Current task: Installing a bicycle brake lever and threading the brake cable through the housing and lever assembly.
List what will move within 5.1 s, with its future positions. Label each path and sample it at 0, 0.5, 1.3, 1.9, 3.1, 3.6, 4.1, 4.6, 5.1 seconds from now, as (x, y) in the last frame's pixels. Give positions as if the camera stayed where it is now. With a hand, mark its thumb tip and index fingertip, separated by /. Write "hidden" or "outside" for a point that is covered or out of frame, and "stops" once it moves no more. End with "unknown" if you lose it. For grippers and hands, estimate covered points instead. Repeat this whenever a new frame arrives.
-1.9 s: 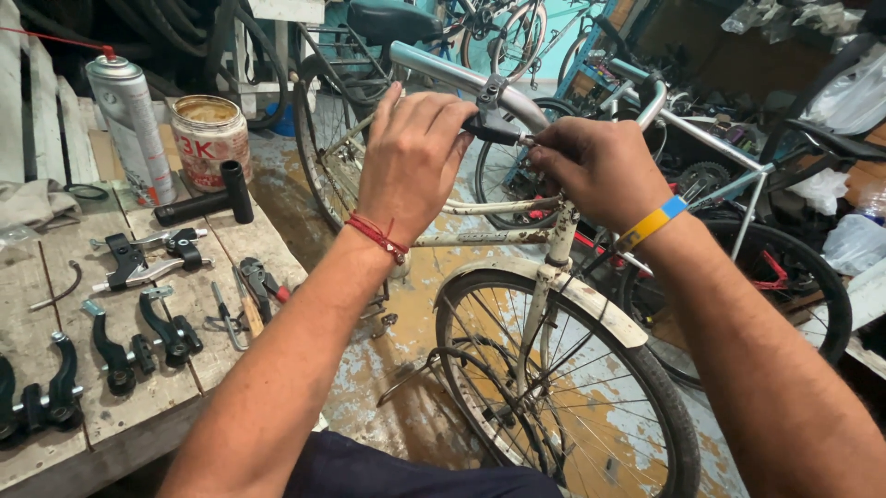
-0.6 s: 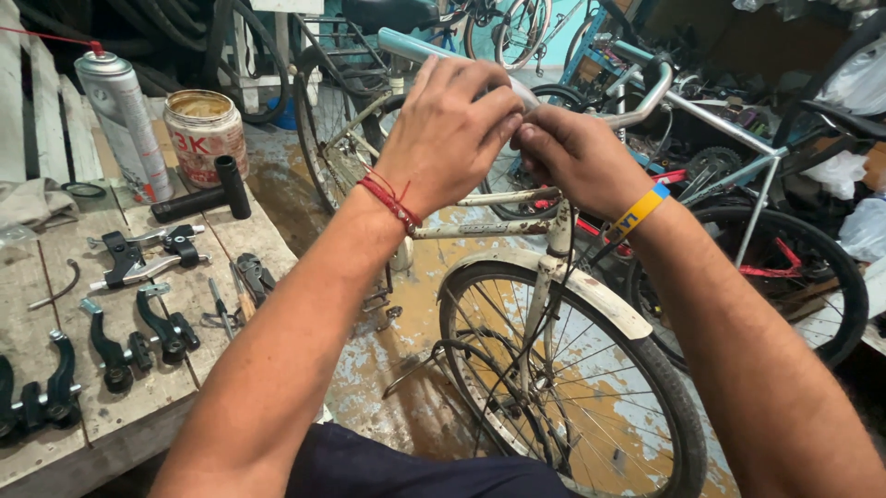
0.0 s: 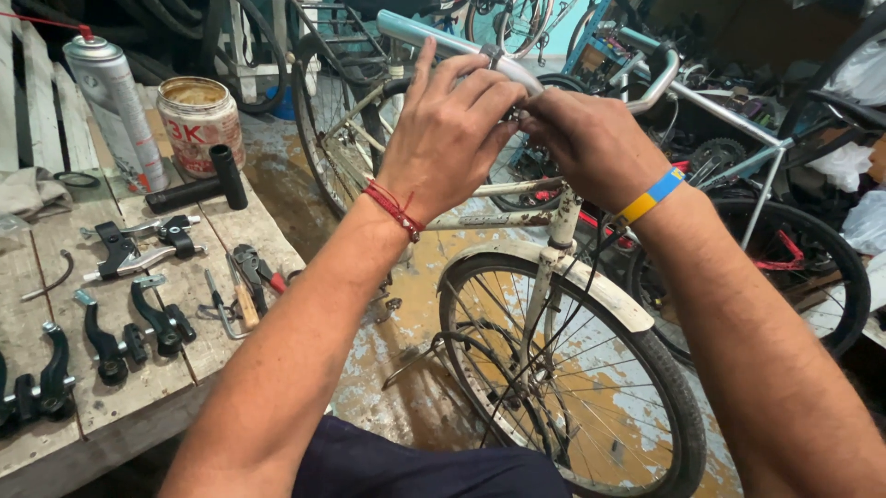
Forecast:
black brake cable housing: (581, 297) (556, 299) (563, 299) (565, 309) (513, 296) (469, 294) (434, 297) (423, 286) (416, 265)
thin steel inner brake wire: hidden hidden hidden hidden (518, 158) (489, 140) (460, 122) (450, 118) (446, 129)
black brake lever with clamp: (513, 107) (516, 108) (491, 100) (492, 102) (476, 95) (476, 95) (494, 95) stops
left hand: (516, 124)/(524, 97) (521, 123)/(526, 92) (473, 121)/(475, 73) (468, 112)/(477, 75) (404, 257)/(383, 278) (421, 230)/(416, 197) (491, 31)/(462, 44) (437, 51)/(440, 95) (445, 57)/(460, 117)
right hand: (527, 127)/(527, 114) (534, 104)/(537, 137) (530, 111)/(528, 143) (531, 132)/(521, 150) (502, 183)/(497, 157) (491, 172)/(483, 151) (455, 145)/(441, 147) (455, 127)/(437, 135) (456, 124)/(440, 134)

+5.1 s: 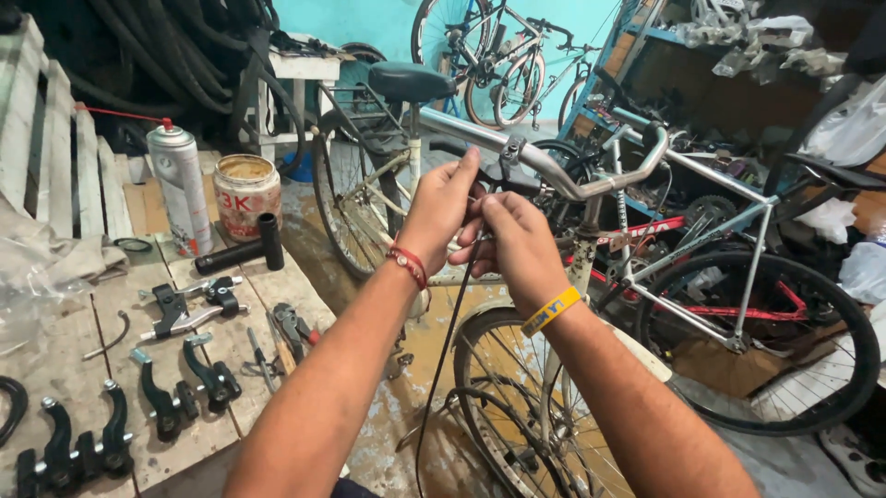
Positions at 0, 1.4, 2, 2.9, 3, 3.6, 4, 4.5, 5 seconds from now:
black brake cable housing: (451, 325) (481, 317) (467, 351) (532, 363) (653, 397) outside outside outside outside
thin steel inner brake wire: (478, 205) (498, 272) (488, 289) (544, 335) (587, 322) outside outside outside outside
left hand: (478, 148)/(490, 195) (511, 310)/(500, 288) (486, 346)/(498, 362) (550, 339)/(564, 387) (597, 329)/(611, 387) outside outside outside outside
right hand: (487, 201)/(471, 208) (509, 247)/(495, 256) (540, 180)/(532, 200) (592, 255)/(551, 292) (597, 295)/(559, 314) outside outside outside outside

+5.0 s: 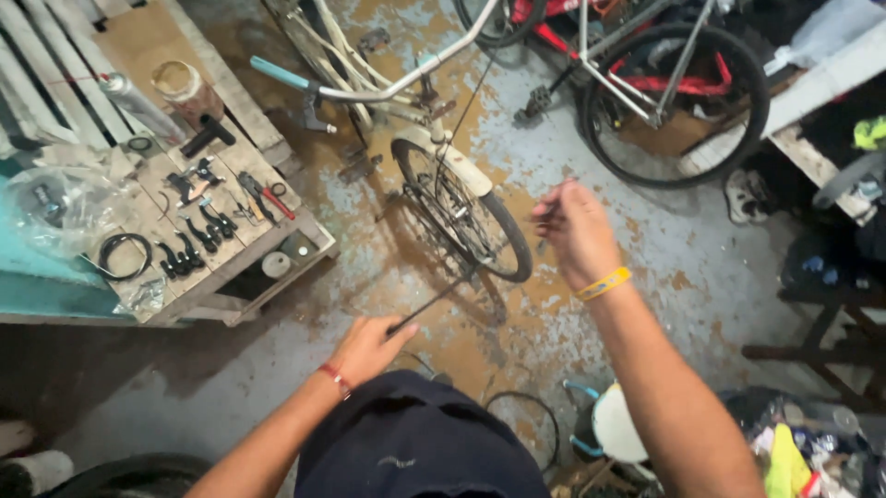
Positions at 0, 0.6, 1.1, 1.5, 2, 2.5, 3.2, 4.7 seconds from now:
black brake cable housing: (422, 308) (307, 325) (301, 327) (357, 365) (361, 360) (368, 346) (381, 362) (385, 260)
thin steel inner brake wire: (505, 249) (423, 288) (410, 319) (467, 278) (421, 281) (477, 322) (426, 272) (555, 242)
left hand: (415, 326)/(401, 345) (404, 312)/(383, 331) (360, 341)/(346, 355) (372, 282)/(368, 311) (409, 260)/(395, 303) (404, 260)/(403, 286) (422, 274)/(407, 303) (472, 297)/(465, 285)
right hand: (568, 182)/(549, 199) (461, 238)/(446, 251) (695, 171)/(667, 185) (568, 276)/(556, 261) (437, 273)/(428, 299) (559, 221)/(551, 264) (426, 262)/(439, 277) (609, 292)/(592, 305)

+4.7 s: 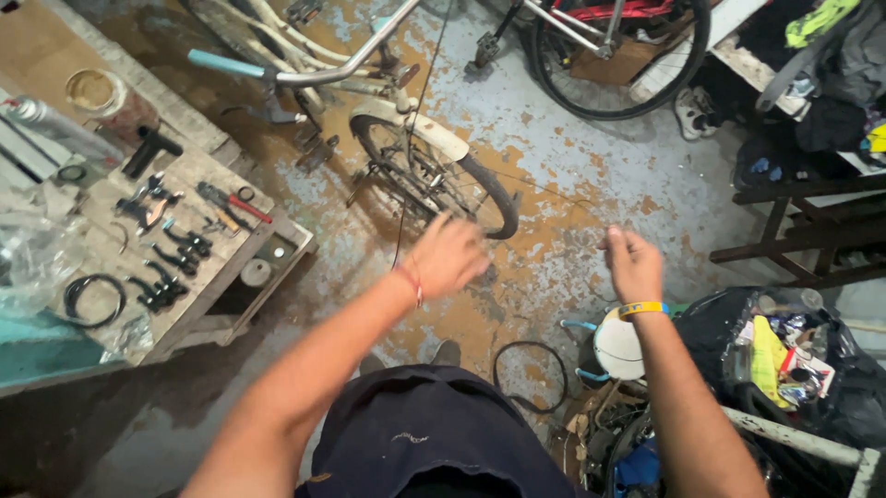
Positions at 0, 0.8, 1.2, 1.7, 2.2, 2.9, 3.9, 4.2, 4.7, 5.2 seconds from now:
black brake cable housing: (399, 246) (449, 278) (499, 310) stops
thin steel inner brake wire: (554, 194) (508, 248) (518, 231) (586, 224) (498, 259) (487, 197) (481, 199) (417, 262) (444, 243) (420, 256)
left hand: (490, 265)/(480, 254) (470, 259)/(472, 251) (500, 270)/(497, 220) (481, 277)/(466, 300) (493, 252)/(498, 258) (473, 203)/(478, 228) (446, 180)/(453, 225) (412, 124)/(432, 169) (412, 185)/(435, 196) (371, 158)/(395, 182)
right hand: (615, 231)/(601, 247) (539, 244)/(542, 260) (538, 218)/(524, 231) (761, 108)/(762, 111) (486, 276)/(493, 278) (534, 193)/(510, 202) (559, 190)/(526, 185) (433, 282)/(421, 297) (480, 192)/(468, 176) (458, 279)/(449, 271)

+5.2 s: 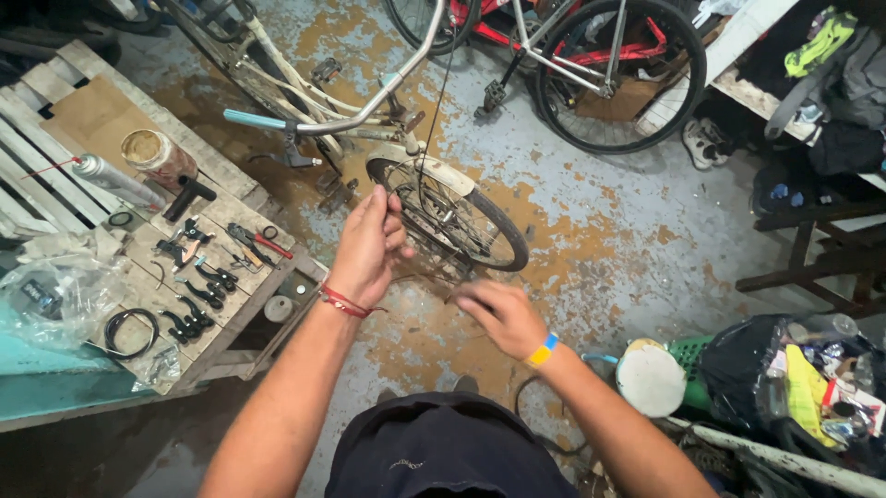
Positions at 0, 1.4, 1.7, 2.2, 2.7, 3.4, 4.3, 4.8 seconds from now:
thin steel inner brake wire: (422, 277) (472, 283) (442, 318) (416, 308) (420, 327) (437, 334) (431, 331) (444, 326)
left hand: (376, 188)/(398, 210) (409, 249)/(420, 269) (415, 226)/(432, 241) (366, 194)/(383, 213) (387, 192)/(404, 218) (402, 222)/(412, 245) (404, 221)/(416, 246) (424, 242)/(431, 269)
right hand: (460, 299)/(451, 292) (533, 134)/(527, 140) (442, 252)/(424, 246) (477, 300)/(462, 302) (442, 313)/(440, 315) (458, 276)/(452, 257) (453, 283)/(447, 258) (473, 239)/(469, 234)

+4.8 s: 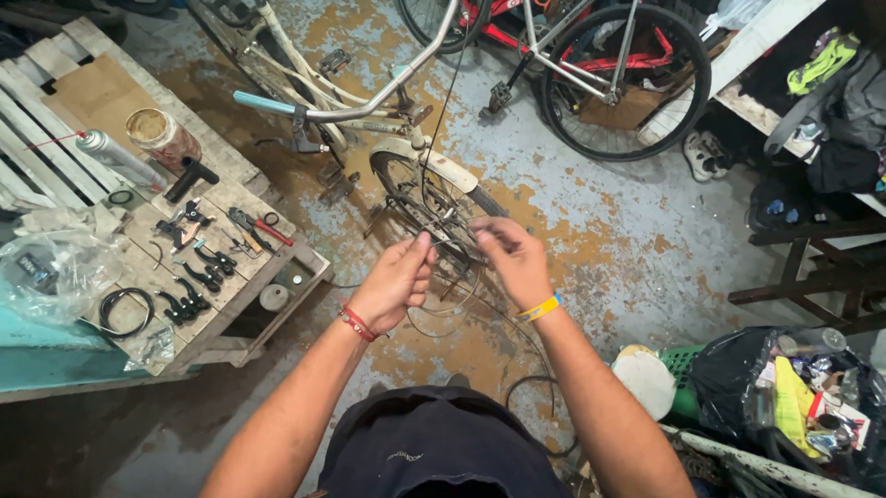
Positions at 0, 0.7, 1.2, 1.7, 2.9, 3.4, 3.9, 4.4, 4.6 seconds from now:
thin steel inner brake wire: (443, 315) (445, 327) (443, 328) (440, 330) (477, 326) (533, 329) (576, 289) (577, 242) (582, 236)
left hand: (428, 231)/(434, 258) (413, 218)/(419, 252) (434, 246)/(431, 275) (445, 264)/(443, 302) (495, 262)/(492, 269) (558, 240)/(547, 254) (650, 154)/(629, 166) (630, 118)/(626, 103) (634, 172)/(664, 154)
right hand: (477, 231)/(473, 226) (465, 269)/(453, 261) (460, 259)/(454, 231) (544, 161)/(534, 161) (492, 284)/(495, 271) (599, 319)/(569, 307) (589, 282)/(592, 261) (610, 222)/(610, 217) (627, 220)/(629, 216)

